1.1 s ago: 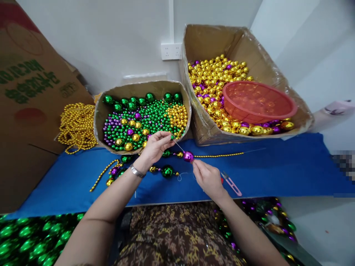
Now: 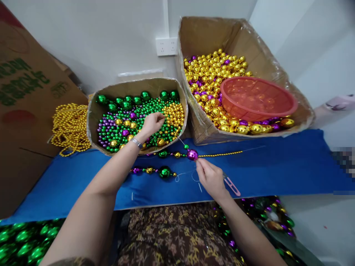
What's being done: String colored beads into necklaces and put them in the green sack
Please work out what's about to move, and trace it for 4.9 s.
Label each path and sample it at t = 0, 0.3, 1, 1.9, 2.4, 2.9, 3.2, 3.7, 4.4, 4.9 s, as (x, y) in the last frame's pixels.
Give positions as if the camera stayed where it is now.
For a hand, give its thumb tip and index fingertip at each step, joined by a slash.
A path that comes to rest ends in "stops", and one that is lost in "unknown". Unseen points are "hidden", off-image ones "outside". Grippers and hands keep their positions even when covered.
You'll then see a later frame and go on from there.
long beading needle: (184, 144) (183, 145) (180, 146) (178, 149) (178, 151) (174, 154) (173, 154) (177, 153) (179, 150) (173, 151)
large purple bead: (192, 154) (191, 155) (187, 156) (185, 156) (184, 159) (180, 161) (180, 162) (183, 159) (186, 158) (179, 155)
small green bead: (186, 147) (185, 147) (181, 148) (178, 148) (178, 151) (173, 155) (172, 154) (177, 153) (179, 150) (173, 152)
small purple bead: hidden hidden hidden (174, 144) (174, 147) (168, 151) (168, 151) (173, 148) (175, 146) hidden
large gold bead: hidden hidden hidden hidden (161, 135) (161, 139) (161, 140) (167, 143) (151, 138) (154, 140)
left hand: (162, 120)/(164, 119) (151, 117)/(153, 117) (161, 124)/(163, 123) (167, 137)/(168, 131) (160, 133)/(160, 130) (158, 134)/(158, 135) (158, 133)/(158, 136) (166, 142)/(165, 137) (149, 136)/(149, 131) (158, 147)/(169, 141)
right hand: (198, 162)/(194, 162) (196, 163)/(192, 162) (193, 163)/(189, 163) (191, 163)/(188, 164) (190, 166)/(187, 167) (187, 169)/(184, 169) (186, 169)/(183, 169) (188, 166)/(184, 166) (191, 164)/(187, 163) (186, 160)/(183, 161)

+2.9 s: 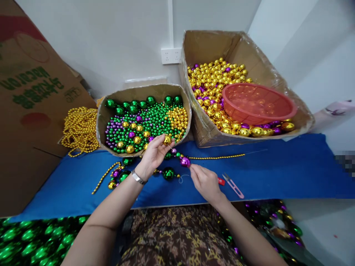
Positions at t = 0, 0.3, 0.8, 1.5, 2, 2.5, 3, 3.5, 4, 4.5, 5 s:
long beading needle: (179, 155) (178, 155) (182, 153) (183, 151) (178, 152) (175, 152) (176, 156) (181, 154) (182, 154) (179, 156) (184, 161)
small green bead: (178, 155) (177, 155) (181, 153) (183, 152) (178, 154) (178, 155) (176, 156) (182, 155) (183, 153) (179, 156) (184, 161)
small purple bead: (174, 151) (173, 151) (178, 149) (180, 147) hidden hidden hidden hidden hidden hidden hidden
large gold bead: (168, 140) (167, 141) (173, 144) (158, 139) (160, 141) (162, 143) (167, 148) (175, 149) (177, 147) (173, 150) (179, 156)
left hand: (165, 135)/(165, 136) (165, 134)/(165, 137) (172, 143)/(171, 138) (157, 137)/(156, 132) (163, 148)/(174, 143) (159, 138)/(162, 135) (168, 147)/(164, 137) (163, 138)/(166, 134) (170, 136)/(172, 135) (168, 138)/(170, 137) (177, 151)/(173, 145)
right hand: (191, 169)/(188, 169) (191, 169)/(188, 170) (192, 166)/(189, 166) (195, 164)/(192, 163) (191, 161)/(187, 162) (192, 169)/(189, 168) (190, 169)/(187, 169) (191, 168)/(188, 168) (192, 168)/(190, 169) (191, 169)/(189, 169) (191, 170)/(191, 163)

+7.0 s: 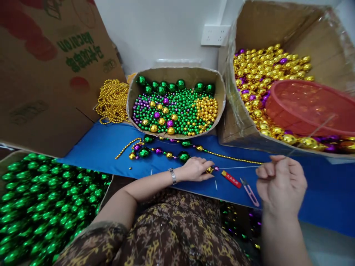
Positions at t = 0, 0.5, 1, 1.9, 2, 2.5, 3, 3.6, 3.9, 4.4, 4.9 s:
multicolored bead necklace: (169, 155) (164, 155) (169, 155) (167, 145) stops
long beading needle: (312, 134) (311, 148) (294, 147) (234, 143) (229, 142) (206, 140) (198, 142) (196, 151) (196, 149) (197, 152) (202, 140)
large purple bead: (198, 158) (192, 154) stops
large gold bead: (210, 169) (200, 157) stops
large green bead: hidden hidden hidden hidden hidden (168, 84) (187, 122) (180, 127) (184, 130) (193, 141) (208, 148)
left hand: (213, 176)/(213, 165) (189, 172)/(189, 153) (154, 152)/(156, 148) (164, 104)/(161, 105) (165, 92)/(161, 90) (172, 83)/(169, 84) (180, 114)/(187, 113) (172, 117)/(188, 127) (176, 120)/(192, 131) (186, 134)/(197, 140) (193, 122)/(195, 120)
right hand: (284, 156)/(275, 159) (289, 160)/(280, 163) (276, 161)/(268, 162) (253, 157)/(247, 154) (240, 156)/(234, 153) (213, 153)/(207, 151) (207, 157)/(201, 152) (206, 165)/(200, 160) (205, 163)/(199, 159) (205, 163)/(199, 159) (213, 160)/(208, 161)

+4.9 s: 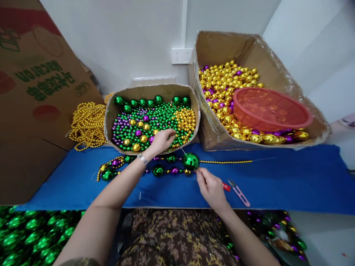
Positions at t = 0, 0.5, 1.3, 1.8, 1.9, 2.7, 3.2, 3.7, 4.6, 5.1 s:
multicolored bead necklace: (150, 171) (150, 171) (150, 171) (147, 171) (146, 170) (158, 171) stops
long beading needle: (185, 153) (187, 152) (183, 154) (192, 172) (193, 169) (184, 158) (184, 158) (184, 159) (185, 164) (190, 154)
large green bead: (191, 161) (195, 160) (193, 163) (191, 177) (197, 180) stops
large purple bead: (153, 139) (153, 139) (153, 139) (153, 139) (153, 139) (161, 139) (167, 140) (169, 144) (176, 155) (196, 162)
left hand: (175, 135)/(176, 134) (180, 135)/(182, 135) (177, 146)/(178, 142) (187, 165)/(188, 167) (188, 165)/(188, 166) (158, 141)/(159, 138) (166, 138)/(168, 133) (167, 141)/(171, 137) (179, 154)/(178, 150) (175, 135)/(176, 134)
right hand: (198, 172)/(194, 173) (200, 171)/(196, 172) (198, 172)/(194, 173) (201, 179)/(198, 179) (201, 177)/(197, 173) (194, 172)/(189, 170) (195, 171)/(190, 167) (196, 171)/(191, 167) (195, 173)/(190, 169) (202, 170)/(197, 167)

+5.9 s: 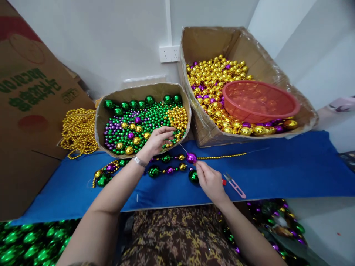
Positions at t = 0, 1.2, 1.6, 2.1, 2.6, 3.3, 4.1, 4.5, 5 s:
multicolored bead necklace: (148, 172) (148, 172) (154, 172) (157, 172) (159, 173) (152, 169) (150, 170) (153, 178) (148, 181)
long beading needle: (185, 151) (191, 158) (201, 163) (208, 163) (270, 153) (264, 168) (266, 177) stops
large green bead: (194, 176) (194, 176) (194, 176) (194, 176) (194, 176) (196, 177) (193, 178) (191, 180) (190, 182)
large purple bead: (191, 158) (195, 160) (196, 165) hidden hidden (198, 165) (194, 164) (192, 165) (192, 168)
left hand: (175, 133)/(176, 130) (185, 151)/(185, 148) (198, 158)/(198, 157) (202, 164)/(203, 167) (205, 161)/(201, 164) (199, 146)/(198, 149) (195, 146)/(194, 148) (193, 145)/(191, 147) (204, 160)/(201, 163)
right hand: (198, 166)/(193, 164) (202, 167)/(198, 165) (198, 169)/(195, 172) (205, 163)/(202, 158) (263, 141)/(257, 147) (270, 154)/(268, 160) (247, 154)/(246, 153) (224, 166)/(210, 158) (200, 151)/(194, 149)

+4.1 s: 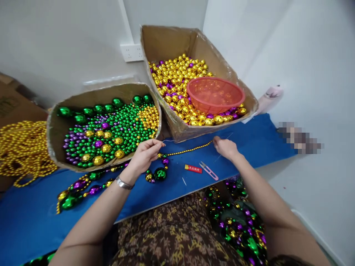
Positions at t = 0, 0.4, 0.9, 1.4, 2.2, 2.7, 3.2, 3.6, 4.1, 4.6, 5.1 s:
multicolored bead necklace: (114, 177) (111, 184) (108, 186) (102, 191) (121, 194) (114, 177) (111, 188) (107, 187) (104, 183) (106, 183) (103, 184)
large green bead: (160, 174) (158, 177) (156, 181) (156, 182) (125, 216) (162, 187) (158, 184) (154, 182) (152, 181) (150, 179) hidden
large purple bead: (165, 161) (164, 162) (163, 165) (162, 166) (158, 168) (162, 175) (164, 179) (155, 175) hidden hidden hidden
left hand: (163, 144)/(164, 146) (161, 143)/(161, 145) (172, 155)/(171, 159) (173, 153)/(173, 155) (177, 123)/(172, 130) (182, 165)/(179, 168) (177, 161)/(173, 166) (165, 156)/(166, 156) (160, 163)/(170, 153) (160, 157)/(164, 150) (158, 164)/(161, 146)
right hand: (215, 142)/(214, 141) (191, 157)/(180, 152) (169, 148)/(165, 146) (186, 130)/(184, 139) unknown

